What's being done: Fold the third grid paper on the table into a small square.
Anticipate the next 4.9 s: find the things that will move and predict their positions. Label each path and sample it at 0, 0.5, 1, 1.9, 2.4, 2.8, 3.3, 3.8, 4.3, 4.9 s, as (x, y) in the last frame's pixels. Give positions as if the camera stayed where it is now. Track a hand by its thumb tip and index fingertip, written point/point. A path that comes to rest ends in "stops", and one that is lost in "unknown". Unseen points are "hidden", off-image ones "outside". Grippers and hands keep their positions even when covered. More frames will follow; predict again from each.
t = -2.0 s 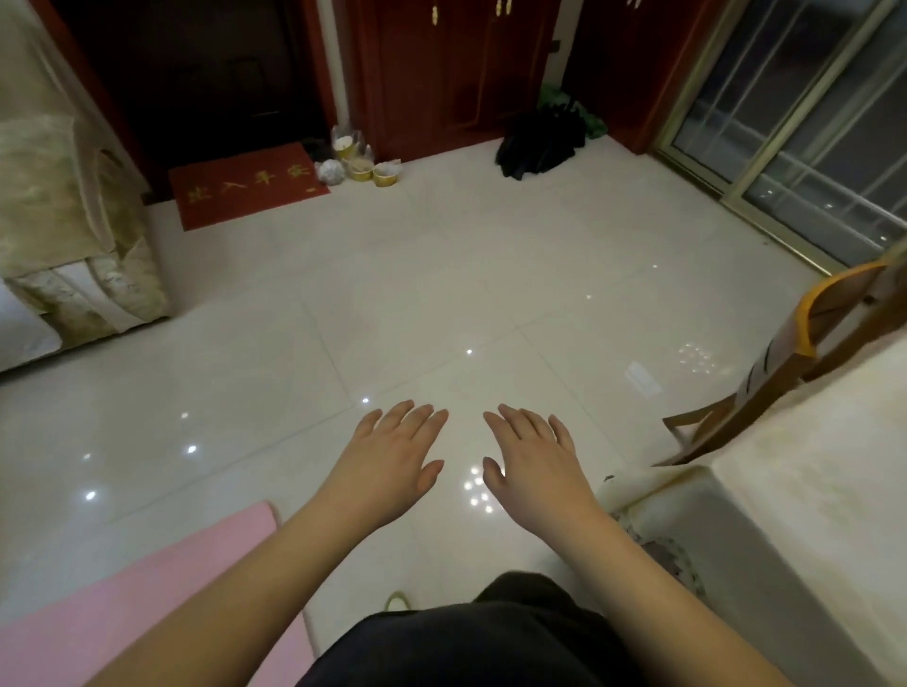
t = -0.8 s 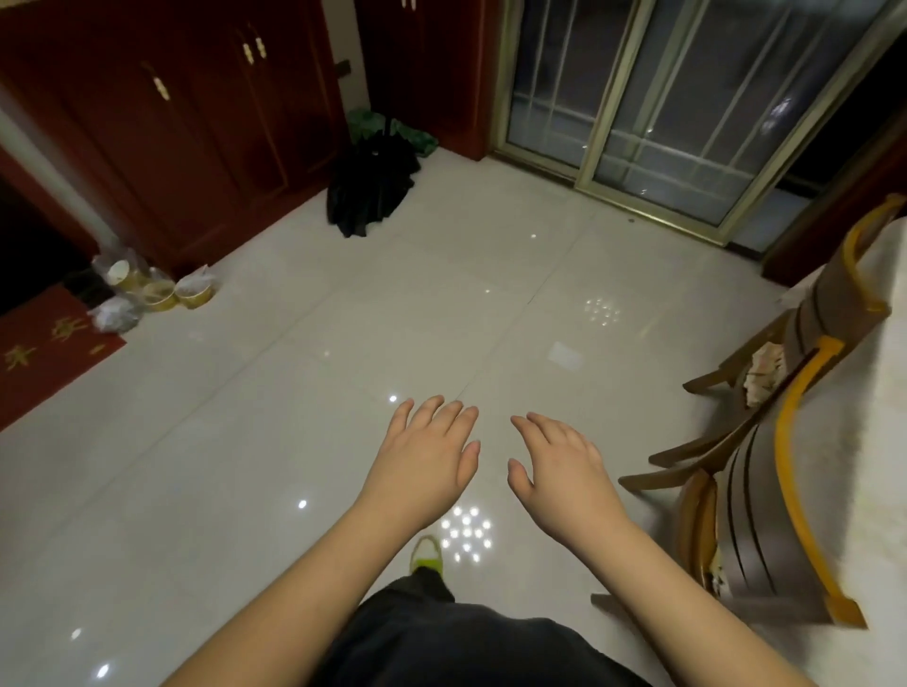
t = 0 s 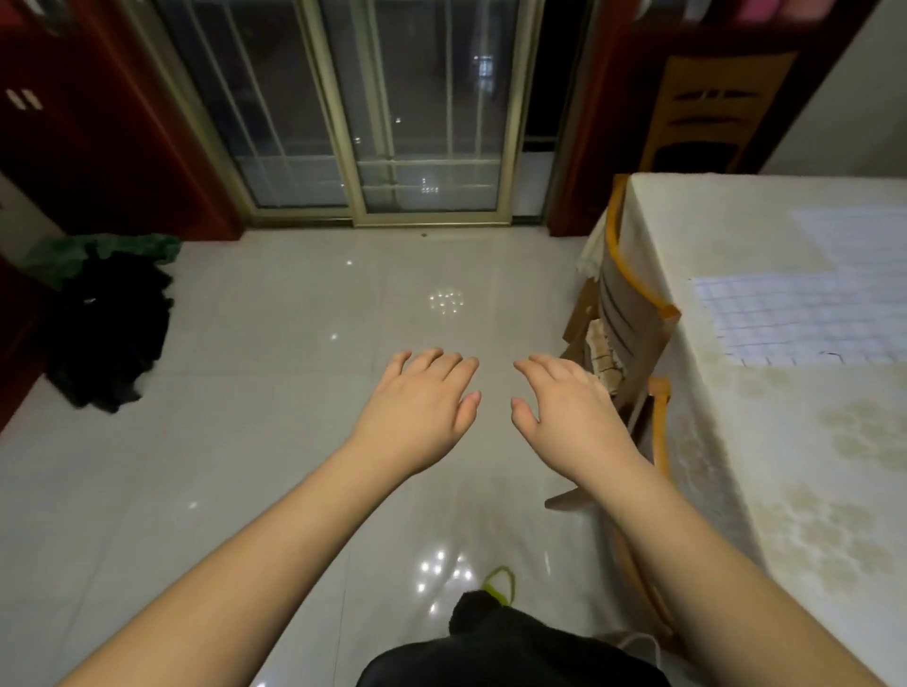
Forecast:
white sheet with black grid lines: (794, 320) (794, 320) (794, 320) (794, 320) (786, 312) (790, 292) (775, 265) (752, 256) (754, 276) (751, 279)
left hand: (469, 394)/(459, 372) (595, 222)/(589, 217) (639, 147)/(651, 134) (756, 301)/(771, 307) (732, 335)/(764, 339) (758, 277)/(799, 266) (701, 234)/(727, 210) (697, 206)/(724, 184) (676, 237)/(701, 238) (690, 232)/(700, 238)
right hand: (515, 394)/(518, 356) (624, 248)/(627, 221) (648, 178)/(664, 164) (768, 295)/(793, 293) (749, 319)/(778, 323) (750, 293)/(788, 297) (711, 270)/(740, 271) (682, 260)/(705, 261) (671, 275)/(706, 272) (701, 274)/(730, 285)

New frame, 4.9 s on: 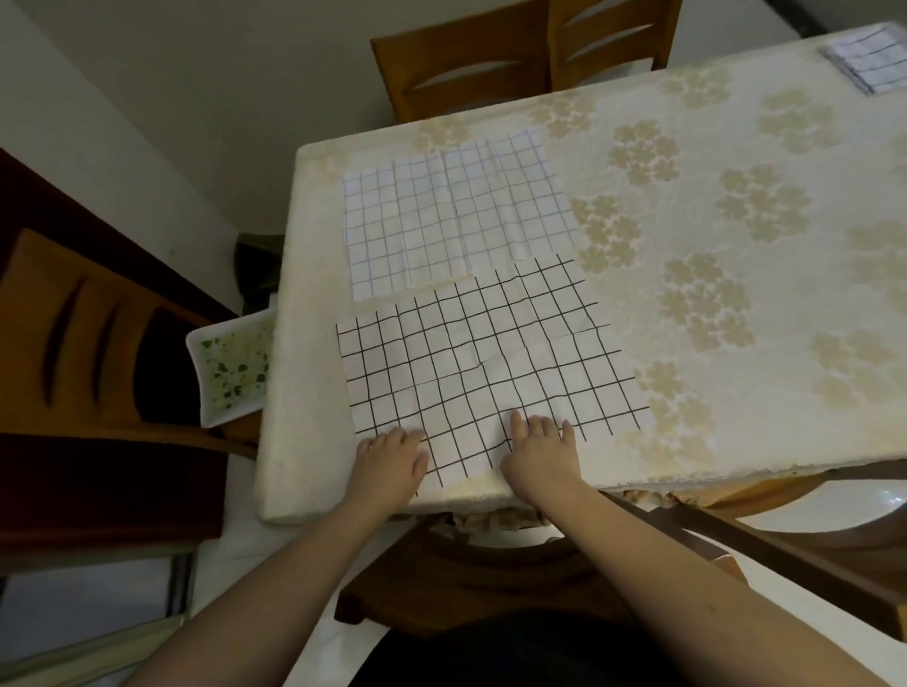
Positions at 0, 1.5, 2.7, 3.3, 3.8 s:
white sheet with black grid lines: (485, 368) (469, 382) (412, 363) (355, 345) (348, 375)
left hand: (424, 447)/(422, 426) (442, 294)/(437, 286) (372, 241)/(381, 227) (269, 269)/(273, 259) (258, 281)/(273, 267)
right hand: (514, 447)/(518, 405) (506, 460)/(504, 461) (525, 429)/(528, 425) (485, 396)/(496, 387) (503, 408)/(520, 388)

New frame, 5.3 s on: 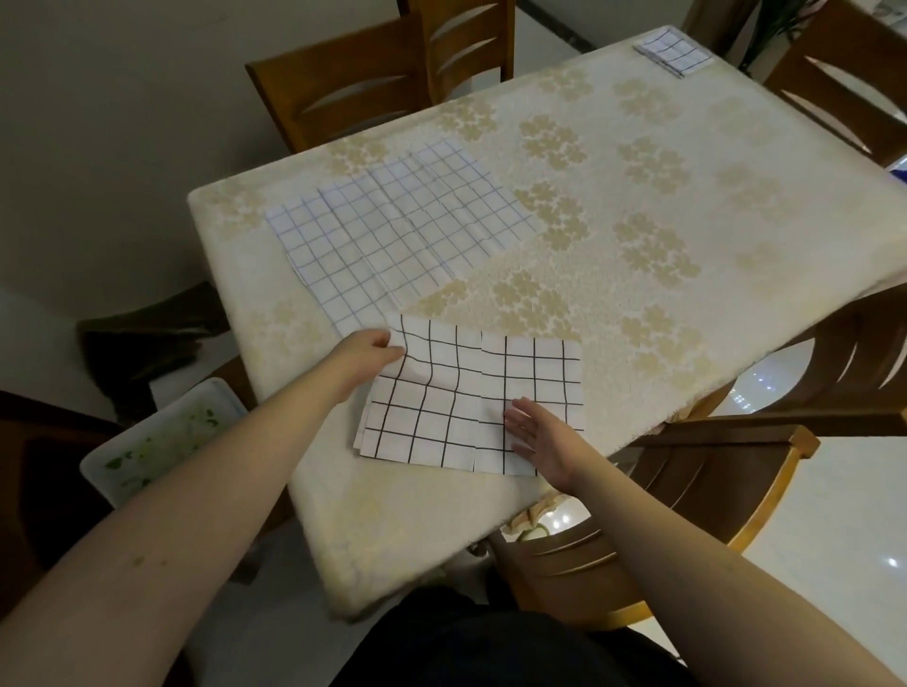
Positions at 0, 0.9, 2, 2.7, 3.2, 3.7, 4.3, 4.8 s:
white sheet with black grid lines: (472, 401) (538, 404) (512, 403) (509, 411) (503, 420) (484, 428) (455, 427) (465, 436)
left hand: (403, 346)/(396, 351) (499, 351)/(497, 356) (482, 391)/(480, 378) (464, 385)/(465, 392) (460, 409)/(457, 410) (445, 404)/(451, 403) (404, 415)/(402, 388) (410, 406)/(414, 407)
right hand: (518, 403)/(508, 403) (620, 385)/(608, 385) (550, 354)/(554, 326) (585, 334)/(571, 343) (571, 417)/(565, 415) (548, 419)/(552, 408) (519, 423)/(517, 415) (515, 417)/(506, 421)

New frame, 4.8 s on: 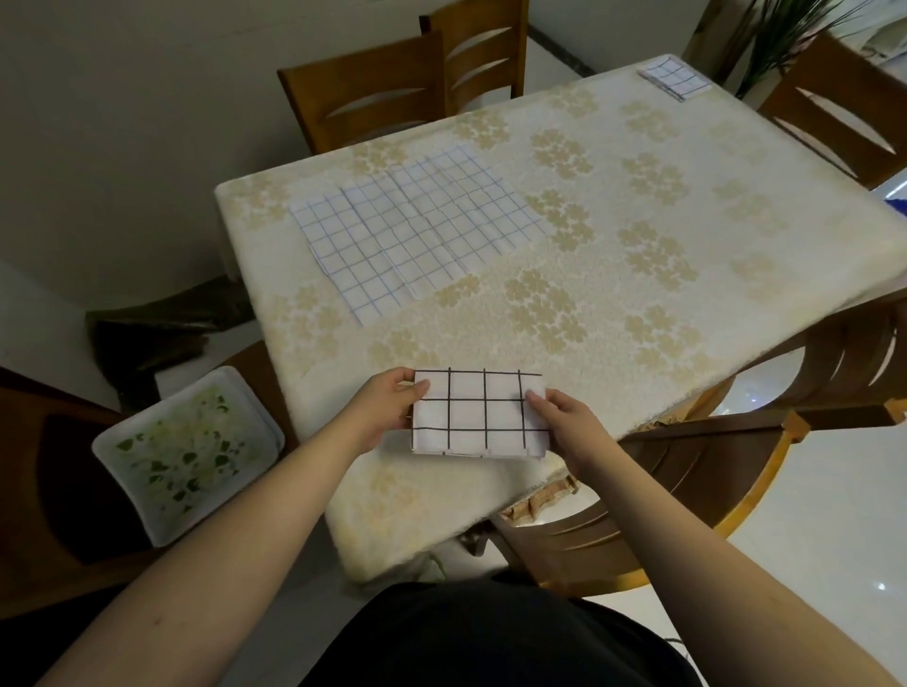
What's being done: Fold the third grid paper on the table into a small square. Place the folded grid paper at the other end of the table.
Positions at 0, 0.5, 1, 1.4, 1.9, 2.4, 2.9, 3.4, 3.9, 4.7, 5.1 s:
white sheet with black grid lines: (479, 414) (485, 424) (513, 419) (631, 453) outside outside outside outside outside outside outside
left hand: (427, 384)/(431, 385) (440, 421)/(437, 418) (458, 408)/(455, 397) (559, 402)/(562, 410) (883, 561)/(885, 563) outside outside outside outside outside outside
right hand: (527, 396)/(517, 401) (524, 420)/(521, 423) (564, 421)/(561, 427) (713, 477)/(696, 471) outside outside outside outside outside outside outside

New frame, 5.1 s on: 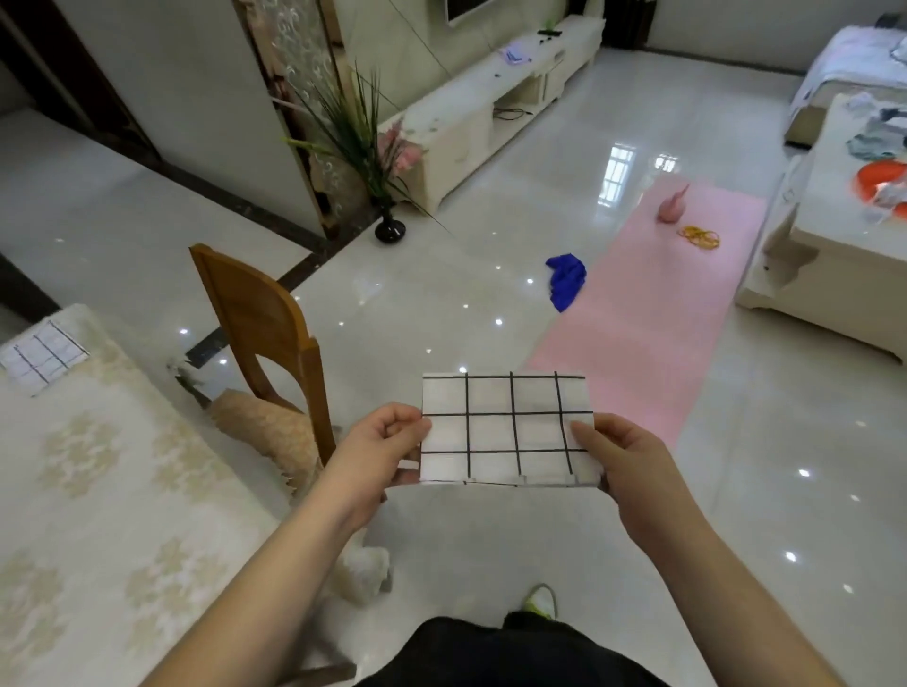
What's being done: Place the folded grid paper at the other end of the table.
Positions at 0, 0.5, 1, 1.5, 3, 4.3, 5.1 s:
white sheet with black grid lines: (507, 429) (472, 320) (394, 226) (363, 176) (138, 166) (41, 308) (45, 356)
left hand: (430, 422)/(432, 422) (406, 328)/(408, 329) (341, 234)/(342, 233) (321, 182)/(323, 191) (115, 185)/(117, 186) (46, 333)/(50, 333) (54, 378)/(59, 380)
right hand: (571, 426)/(561, 426) (521, 301)/(516, 306) (427, 204)/(425, 215) (396, 164)/(391, 166) (152, 150)/(149, 151) (26, 292)/(28, 292) (25, 345)/(25, 341)

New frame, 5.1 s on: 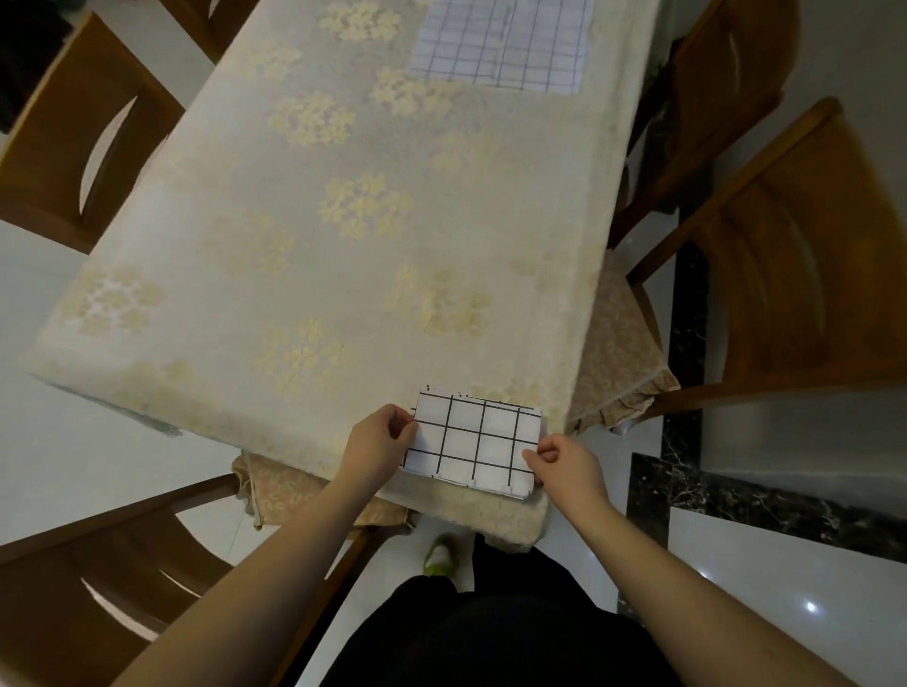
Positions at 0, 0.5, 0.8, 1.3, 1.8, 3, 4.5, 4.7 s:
left hand: (413, 421)/(411, 423) (457, 449)/(452, 405) (455, 453)/(441, 400) (434, 433)/(428, 385) (323, 525)/(323, 532) outside outside outside
right hand: (525, 449)/(532, 454) (468, 457)/(479, 418) (477, 459)/(500, 416) (491, 461)/(515, 401) (404, 576)/(427, 500) outside outside outside

